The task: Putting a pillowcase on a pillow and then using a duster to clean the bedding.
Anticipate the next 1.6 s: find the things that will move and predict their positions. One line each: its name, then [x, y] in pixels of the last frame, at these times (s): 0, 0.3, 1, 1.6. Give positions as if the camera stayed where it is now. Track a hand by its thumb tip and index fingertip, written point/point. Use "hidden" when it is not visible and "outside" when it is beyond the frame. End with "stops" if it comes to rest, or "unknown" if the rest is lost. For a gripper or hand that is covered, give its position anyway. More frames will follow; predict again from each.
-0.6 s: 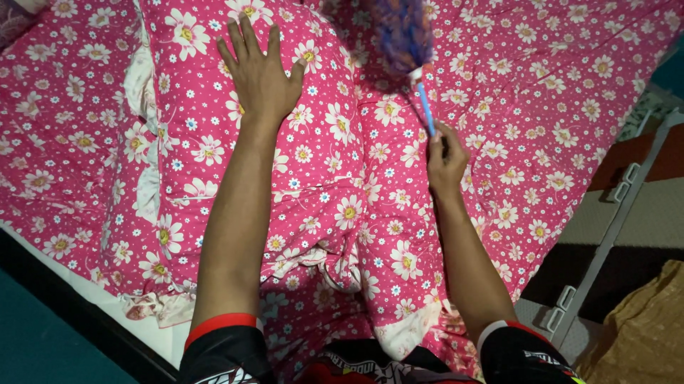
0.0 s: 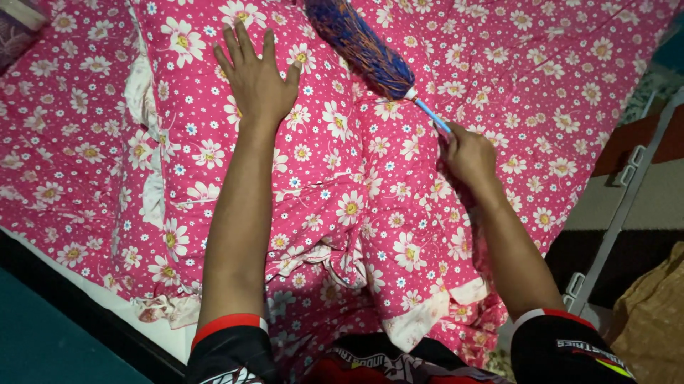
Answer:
blue and orange feather duster: [378, 67] [399, 45] [374, 75] [402, 66]
right hand: [448, 133]/[446, 125] [469, 112]/[467, 109] [449, 148]/[445, 137] [473, 135]/[472, 128]

